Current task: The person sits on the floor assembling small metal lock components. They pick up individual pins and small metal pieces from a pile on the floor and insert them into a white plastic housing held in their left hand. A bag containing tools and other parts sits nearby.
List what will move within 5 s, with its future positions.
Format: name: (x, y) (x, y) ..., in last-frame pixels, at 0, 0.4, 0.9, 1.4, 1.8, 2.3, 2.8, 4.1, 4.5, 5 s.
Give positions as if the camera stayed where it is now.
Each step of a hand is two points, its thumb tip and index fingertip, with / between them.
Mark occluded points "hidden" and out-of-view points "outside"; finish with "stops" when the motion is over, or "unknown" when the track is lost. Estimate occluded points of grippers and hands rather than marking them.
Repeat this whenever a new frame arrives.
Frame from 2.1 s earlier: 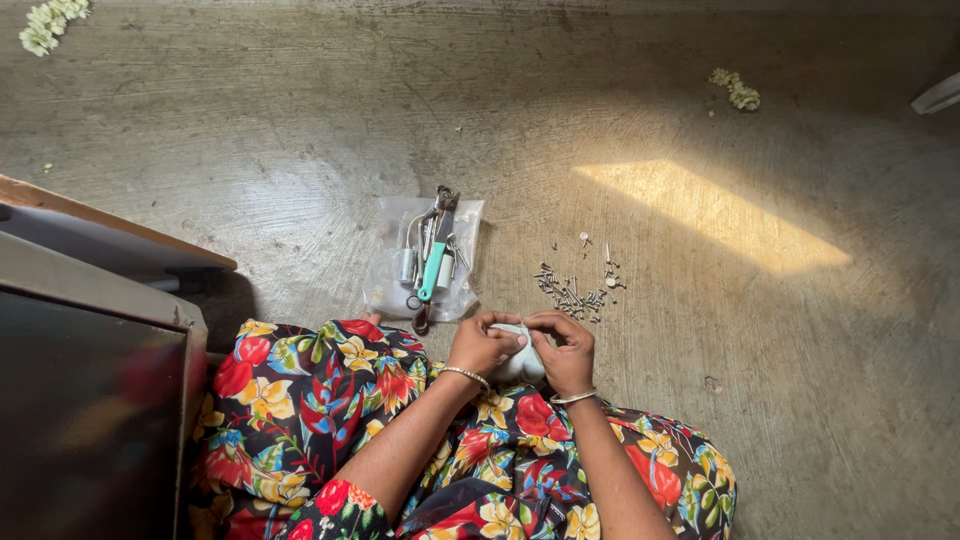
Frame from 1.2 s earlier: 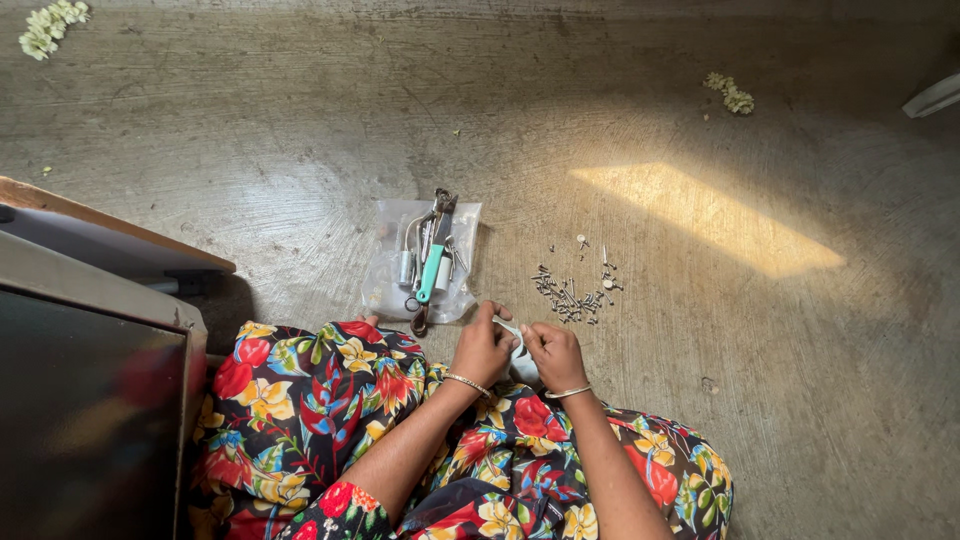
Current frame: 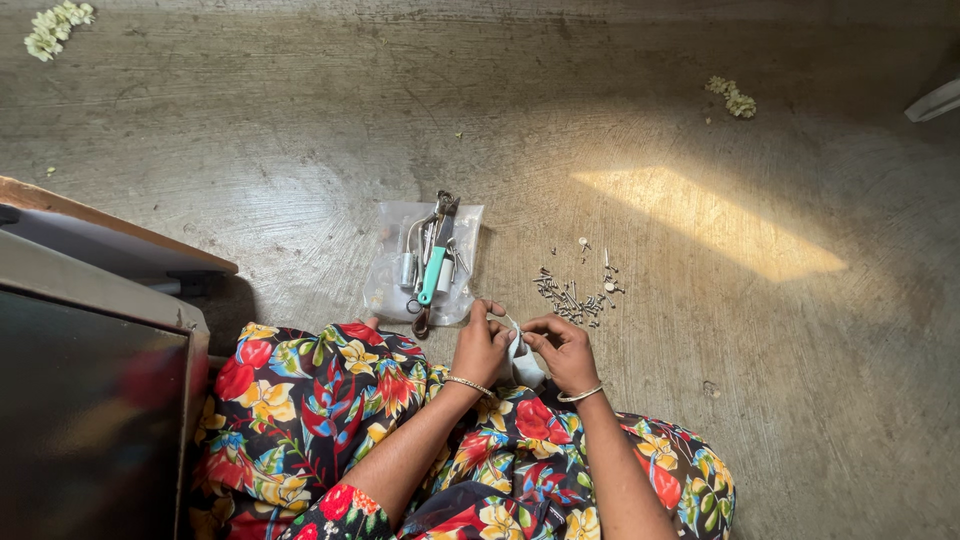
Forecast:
left hand: (510, 329)/(495, 311) (515, 337)/(499, 311) (523, 343)/(499, 306) (510, 329)/(499, 311) (512, 329)/(500, 310) (508, 333)/(496, 314) (512, 334)/(501, 319) (506, 351)/(517, 349) (502, 348)/(516, 342) (505, 344)/(506, 331)
right hand: (526, 337)/(526, 333) (527, 324)/(528, 344) (529, 322)/(526, 352) (518, 341)/(517, 331) (517, 338)/(518, 333) (519, 336)/(517, 329) (519, 328)/(521, 339) (513, 302)/(515, 303) (524, 279)/(526, 266) (586, 282)/(588, 284)

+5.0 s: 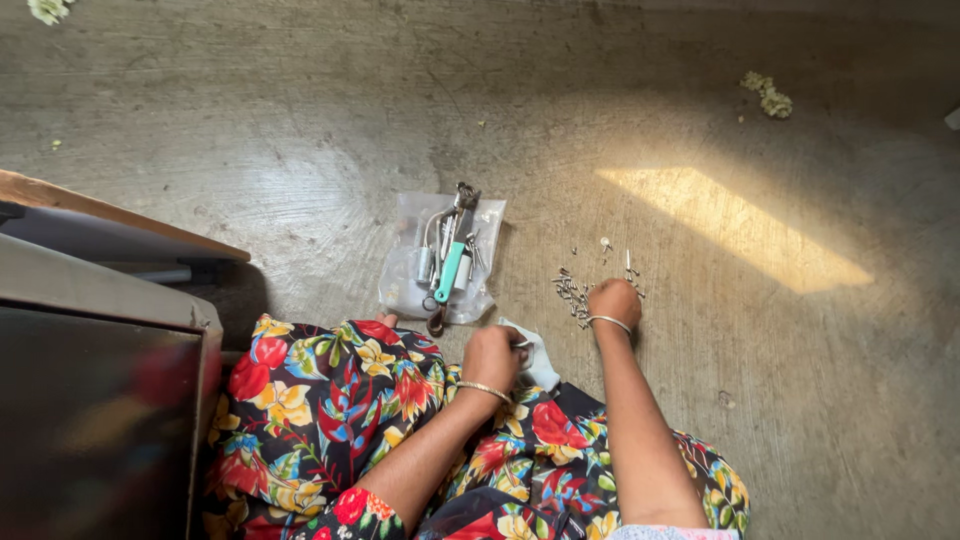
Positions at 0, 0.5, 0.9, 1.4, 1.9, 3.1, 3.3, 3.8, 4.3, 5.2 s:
left hand: (522, 351)/(523, 338) (515, 322)/(519, 321) (517, 328)/(520, 327) (519, 328)/(521, 327) (517, 329)/(521, 331) (524, 332)/(530, 330) (524, 334)/(526, 330) (527, 336)/(517, 332) (517, 347)/(530, 315) (524, 346)/(530, 295)
right hand: (602, 288)/(603, 290) (542, 338)/(543, 331) (537, 343)/(536, 334) (537, 336)/(539, 328) (540, 336)/(541, 327) (541, 335)/(543, 326) (535, 337)/(536, 332) (543, 337)/(547, 332) (533, 346)/(535, 337) (536, 352)/(534, 338)

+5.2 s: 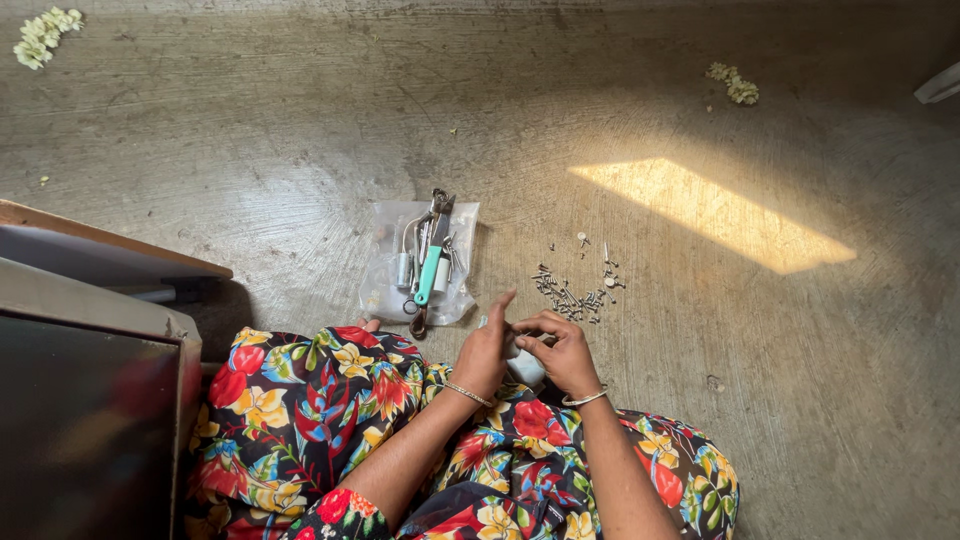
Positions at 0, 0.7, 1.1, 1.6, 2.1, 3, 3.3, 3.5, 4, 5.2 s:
left hand: (506, 338)/(508, 288) (507, 335)/(505, 304) (516, 339)/(513, 308) (521, 339)/(515, 308) (521, 343)/(514, 309) (518, 342)/(512, 306) (513, 337)/(510, 304) (516, 342)/(510, 306) (517, 342)/(511, 311) (507, 329)/(504, 303)
right hand: (517, 343)/(515, 329) (524, 335)/(526, 328) (526, 327)/(534, 323) (524, 331)/(527, 329) (525, 330)/(527, 331) (523, 331)/(525, 334) (522, 330)/(522, 331) (522, 328)/(526, 331) (541, 311)/(545, 329) (517, 333)/(519, 329)

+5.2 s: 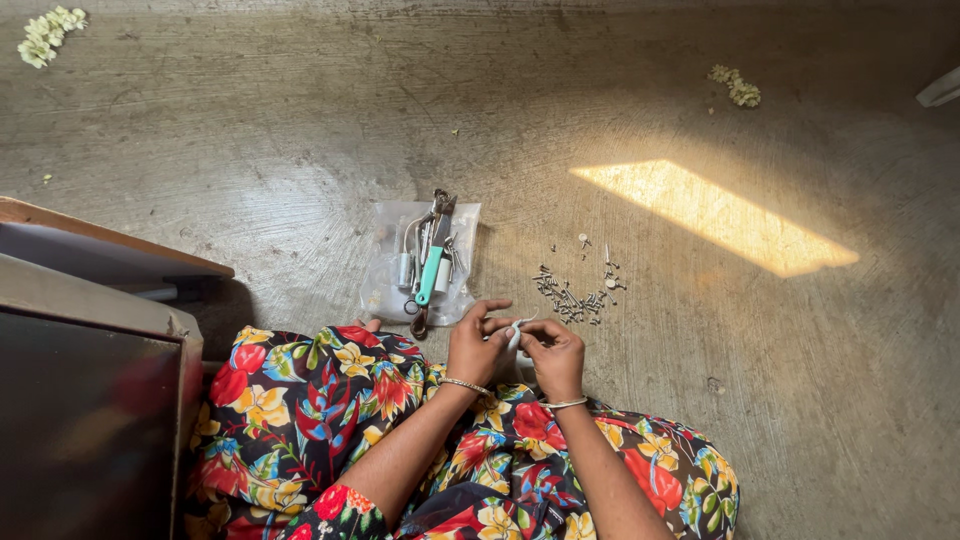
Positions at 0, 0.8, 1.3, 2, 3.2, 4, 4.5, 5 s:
left hand: (510, 331)/(507, 305) (518, 346)/(503, 327) (515, 340)/(505, 320) (519, 340)/(514, 322) (525, 345)/(515, 319) (527, 346)/(520, 324) (511, 325)/(503, 327) (505, 325)/(499, 324)
right hand: (519, 336)/(521, 331) (522, 337)/(526, 335) (513, 329)/(525, 335) (527, 335)/(530, 331) (536, 320)/(537, 340) (546, 317)/(535, 329) (516, 332)/(521, 331) (520, 335)/(521, 328)

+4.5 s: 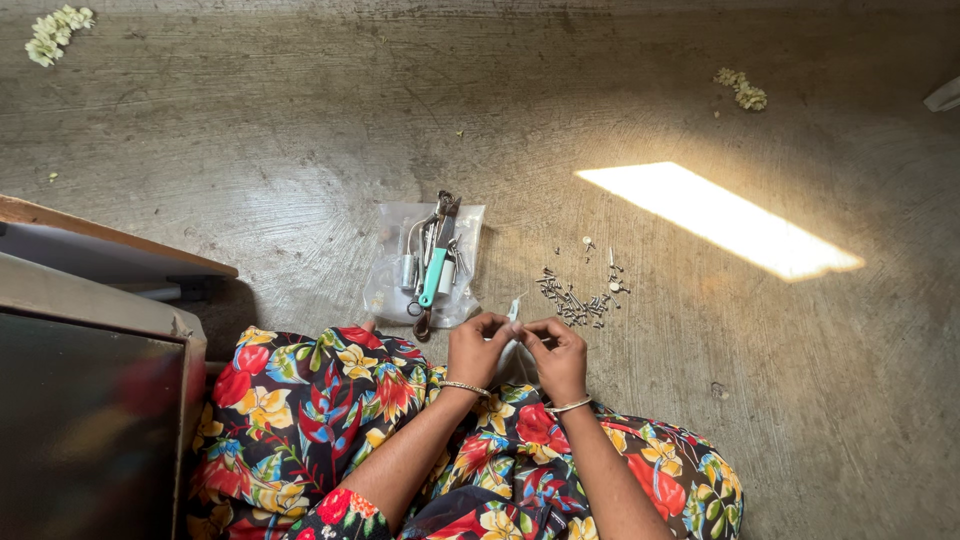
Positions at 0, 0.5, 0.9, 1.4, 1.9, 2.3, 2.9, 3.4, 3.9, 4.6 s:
right hand: (519, 332)/(525, 331) (523, 335)/(525, 328) (525, 334)/(527, 330) (523, 335)/(526, 330) (528, 330)/(529, 323) (526, 335)/(529, 327) (542, 321)/(530, 321) (538, 329)/(534, 327) (531, 333)/(528, 337) (539, 326)/(525, 335)

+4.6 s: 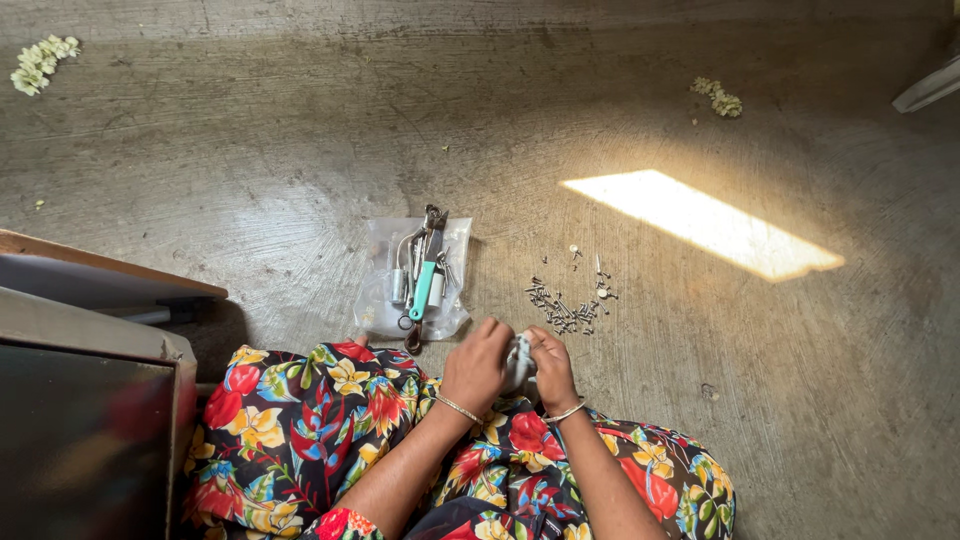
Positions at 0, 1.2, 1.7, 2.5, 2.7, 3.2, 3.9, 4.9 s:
pale grey-white cloth: (519, 364) (520, 376) (519, 376) (507, 380) (506, 381) (505, 388) (513, 371) (504, 367)
left hand: (511, 347)/(506, 339) (510, 343)/(505, 336) (510, 337)/(496, 342) (451, 293)/(437, 299) (444, 275)/(424, 276) (507, 369)/(508, 347) (498, 341)/(487, 341) (495, 347)/(511, 334)
right hand: (528, 333)/(515, 342) (517, 353)/(520, 344) (517, 355)/(520, 345) (553, 359)/(558, 348) (548, 359)/(553, 348) (524, 362)/(536, 351) (584, 319)/(586, 315) (518, 348)/(517, 335)

